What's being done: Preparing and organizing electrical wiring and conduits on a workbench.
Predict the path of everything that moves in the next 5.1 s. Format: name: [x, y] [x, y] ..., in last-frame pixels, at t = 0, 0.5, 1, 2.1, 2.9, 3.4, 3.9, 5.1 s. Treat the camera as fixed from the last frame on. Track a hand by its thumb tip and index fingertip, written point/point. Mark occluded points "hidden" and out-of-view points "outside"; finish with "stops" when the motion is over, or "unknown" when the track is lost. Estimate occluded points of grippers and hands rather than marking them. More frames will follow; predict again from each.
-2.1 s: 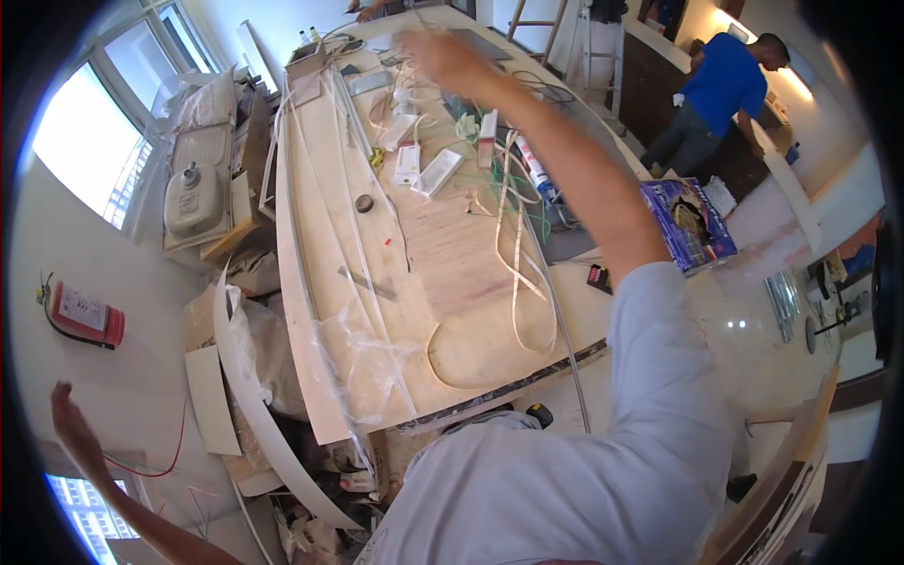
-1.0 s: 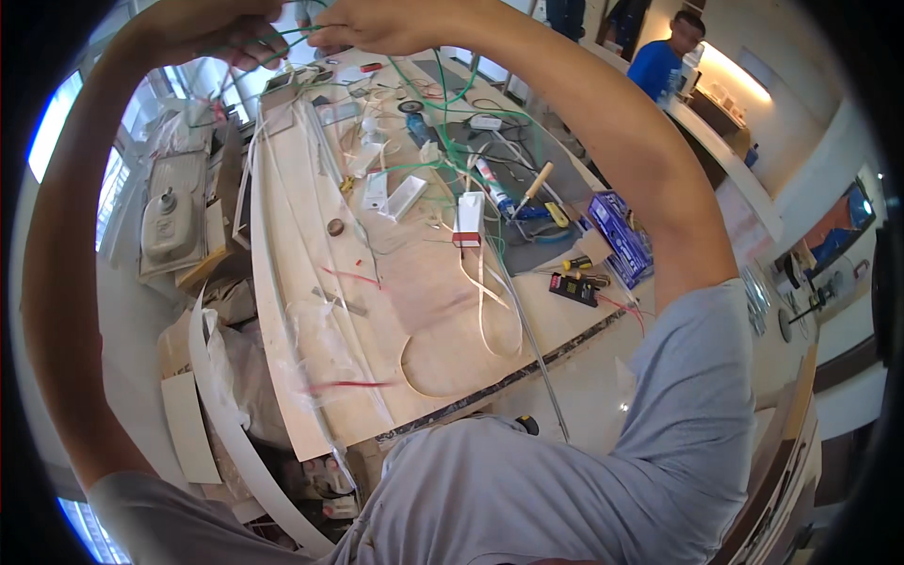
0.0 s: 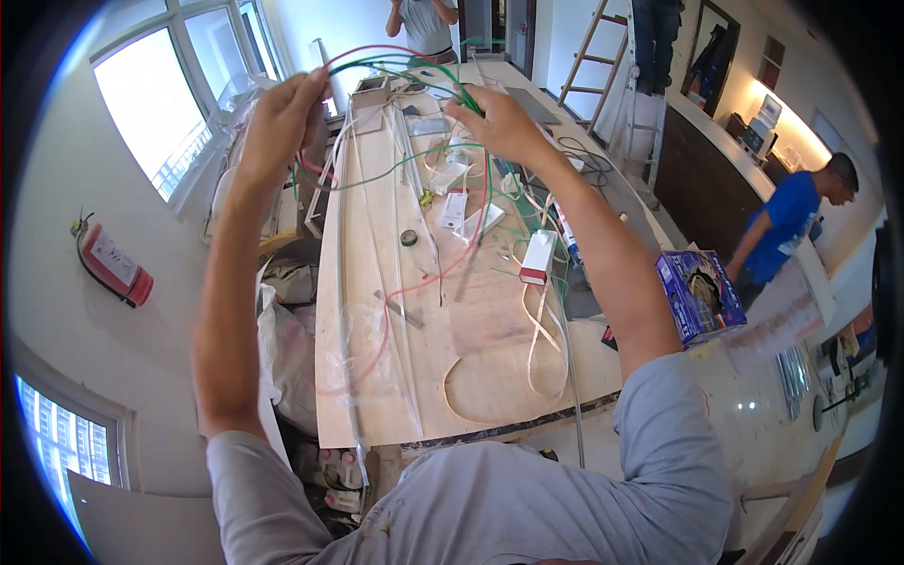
bundle of red and green wires: [388, 64] [409, 120] [407, 233] [423, 238] [420, 272] [421, 281] [462, 263] [438, 240]
left hand: [317, 68]/[325, 96] [423, 139]/[423, 147] [414, 220]/[402, 237] [367, 202]/[384, 233] [368, 240]/[401, 258] [376, 253]/[405, 260] [434, 272]/[441, 223] [398, 264]/[401, 220]
right hand: [449, 106]/[455, 108] [417, 211]/[413, 200] [434, 232]/[423, 225] [417, 270]/[430, 229] [418, 307]/[412, 284] [420, 315]/[409, 295] [465, 287]/[456, 278] [489, 244]/[479, 224]

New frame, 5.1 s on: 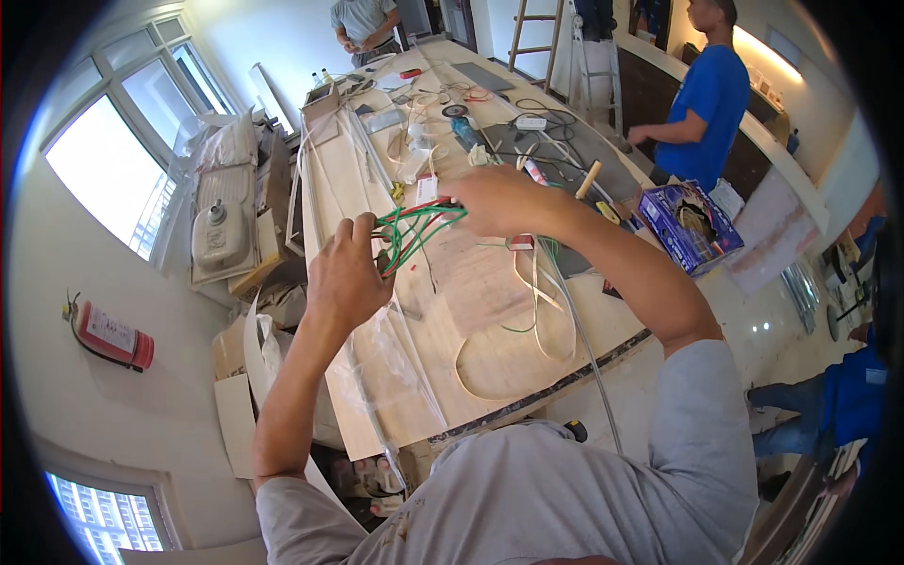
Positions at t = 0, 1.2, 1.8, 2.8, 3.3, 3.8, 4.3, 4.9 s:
bundle of red and green wires: [412, 229] [392, 232] [338, 247] [454, 315] [441, 276] [472, 287] [426, 297] [373, 316]
left hand: [378, 262]/[372, 218] [435, 249]/[419, 226] [352, 254]/[362, 243] [452, 353]/[451, 296] [447, 294]/[417, 269] [478, 340]/[442, 296] [450, 324]/[393, 289] [396, 343]/[360, 320]
right hand: [465, 221]/[450, 203] [423, 245]/[415, 151] [415, 323]/[410, 280] [449, 256]/[439, 258] [455, 246]/[438, 244] [466, 268]/[465, 240] [430, 271]/[425, 253] [461, 246]/[468, 222]

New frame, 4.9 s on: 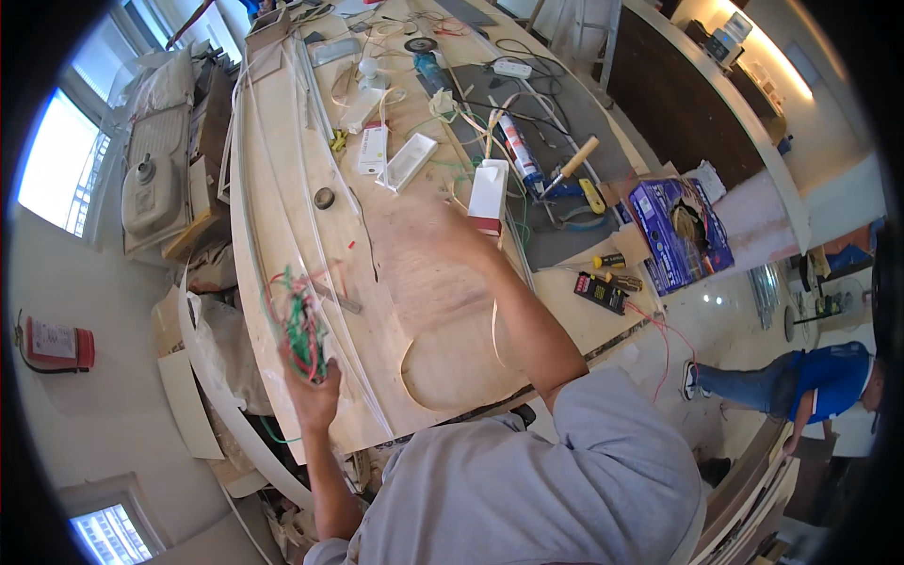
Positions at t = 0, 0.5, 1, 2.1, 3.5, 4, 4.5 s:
bundle of red and green wires: [301, 328] [253, 391] [256, 379] [315, 347] [416, 384] [663, 437] [614, 488]
white box with red end: [487, 195] [425, 171] [380, 227] [381, 135] [622, 526] [451, 554] hidden
open white box tray: [408, 161] [408, 161] [332, 214] hidden [619, 514] hidden hidden
flat white printed carton: [373, 150] [373, 150] [373, 150] [356, 122] [651, 525] hidden hidden
left hand: [330, 361]/[287, 332] [298, 409]/[266, 385] [301, 393]/[280, 371] [345, 385]/[312, 353] [416, 448]/[455, 344] [630, 472]/[641, 413] [594, 523]/[626, 443]
right hand: [409, 232]/[420, 198] [454, 169]/[445, 149] [394, 219]/[370, 198] [366, 136]/[375, 128] [634, 523]/[635, 523] [470, 557]/[464, 556] outside

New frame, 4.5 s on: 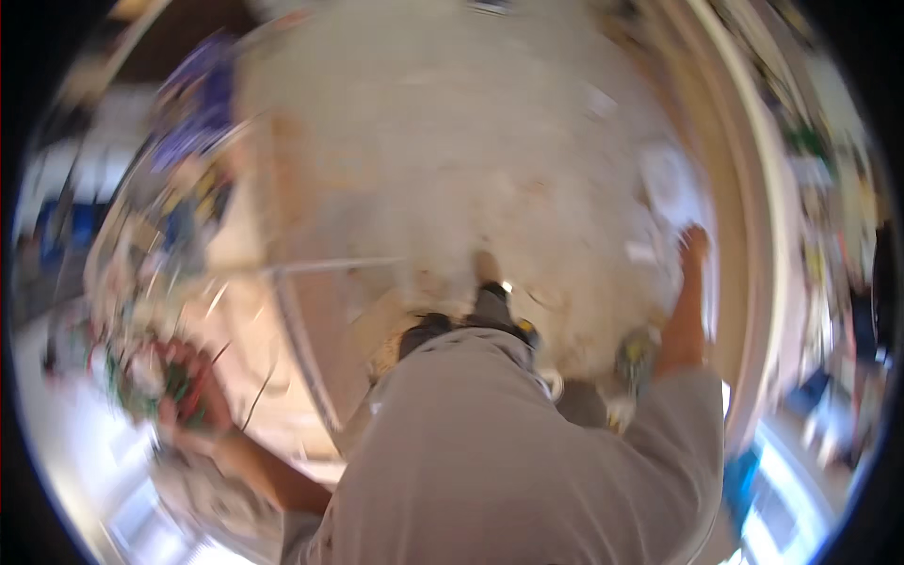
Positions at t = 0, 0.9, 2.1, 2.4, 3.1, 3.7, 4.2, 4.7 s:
bundle of red and green wires: [153, 377] [260, 496] [254, 473] [258, 472] [258, 477] [175, 424] [177, 383] [300, 373]
crumpled masking tape: [157, 290] [157, 290] [169, 335] [163, 344] [166, 364] [310, 342] [694, 318] hidden
clear plastic packaging tray: [162, 343] [162, 343] [155, 333] [152, 341] [171, 371] [297, 315] hidden hidden
left hand: [165, 403]/[155, 339] [267, 496]/[260, 471] [254, 468]/[262, 452] [259, 468]/[263, 450] [258, 473]/[263, 453] [200, 447]/[195, 387] [215, 415]/[219, 351] [321, 396]/[304, 382]
right hand: [693, 226]/[694, 220] [168, 304]/[162, 302] [170, 330]/[163, 327] [163, 342]/[160, 336] [173, 353]/[169, 352] [339, 324]/[328, 306] [646, 277]/[665, 267] [341, 397]/[319, 388]

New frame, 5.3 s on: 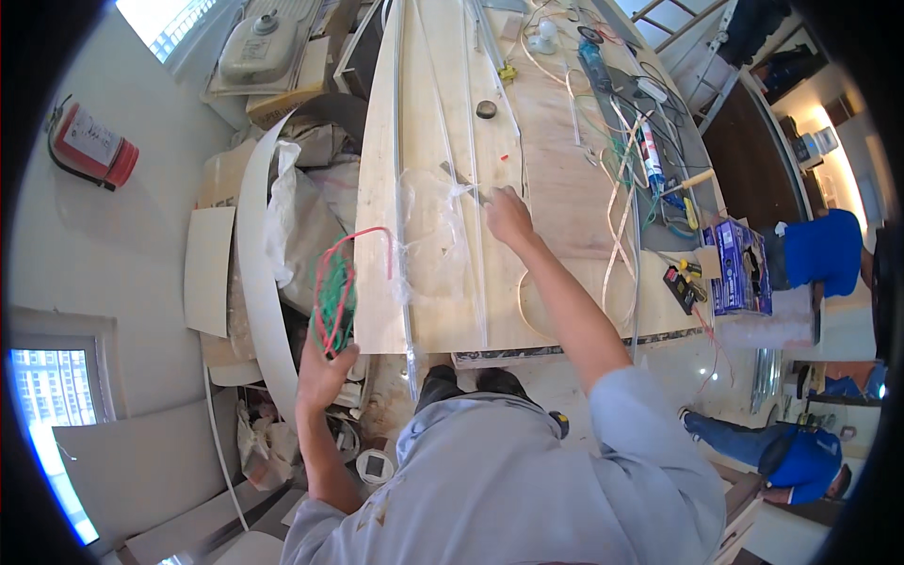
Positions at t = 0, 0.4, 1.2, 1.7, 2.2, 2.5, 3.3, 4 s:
bundle of red and green wires: [336, 294] [311, 328] [371, 207] [387, 173] [295, 311] [341, 283] [356, 319] [356, 333]
short flat grey strip: [465, 184] [502, 187] [592, 489] hidden hidden hidden hidden hidden
long white conduit strip: [473, 148] [510, 150] [521, 188] stops
left hand: [355, 345]/[341, 311] [343, 368]/[338, 363] [392, 257]/[390, 254] [405, 231]/[402, 227] [338, 348]/[329, 328] [370, 335]/[364, 320] [403, 358]/[383, 343] [405, 370]/[377, 349]
right hand: [486, 207]/[490, 196] [524, 213]/[528, 205] [603, 504]/[604, 505] [544, 336]/[542, 320] [471, 268]/[467, 267] [568, 187]/[565, 187] [596, 125]/[593, 121] [576, 140]/[575, 139]

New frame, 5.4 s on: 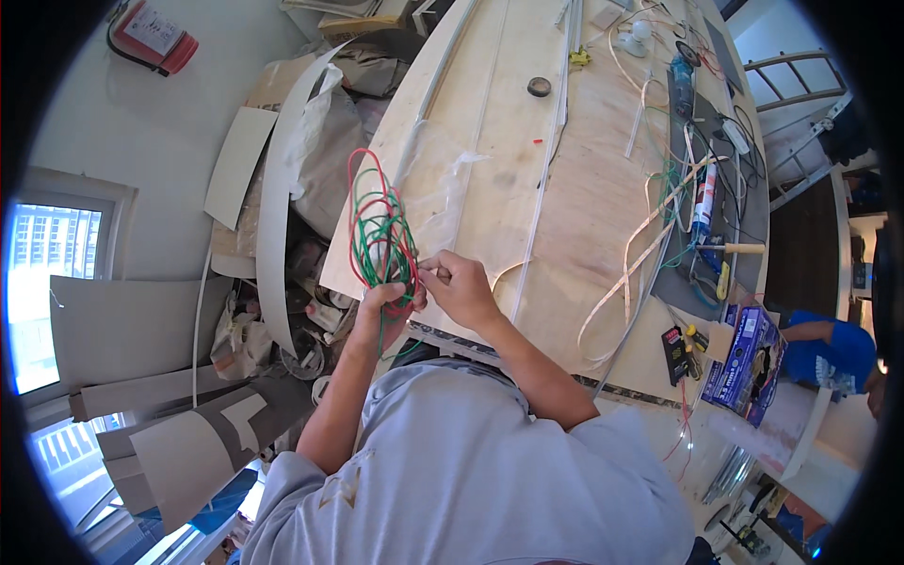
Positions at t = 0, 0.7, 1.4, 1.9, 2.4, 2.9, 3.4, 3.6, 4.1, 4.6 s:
bundle of red and green wires: [383, 240] [332, 252] [323, 232] [411, 211] [299, 177] [260, 244] [298, 247] [349, 233] [316, 268] [330, 268]
small metal clips: [428, 270] [457, 226] hidden hidden hidden [435, 180] [441, 209] [432, 212] stops
left hand: [396, 284]/[418, 267] [343, 290]/[368, 261] [330, 270]/[365, 240] [412, 240]/[430, 233] [297, 219]/[346, 182] [263, 301]/[310, 239] [305, 294]/[346, 251] [349, 269]/[386, 243] [324, 315]/[349, 283] [342, 314]/[361, 285]
right hand: [425, 268]/[425, 266] [459, 230]/[460, 221] [475, 294]/[479, 293] [526, 348]/[528, 346] [598, 350]/[595, 350] [422, 198]/[425, 191] [450, 218]/[457, 190] [467, 187]/[470, 173] [552, 91]/[547, 85] [555, 109]/[552, 108]

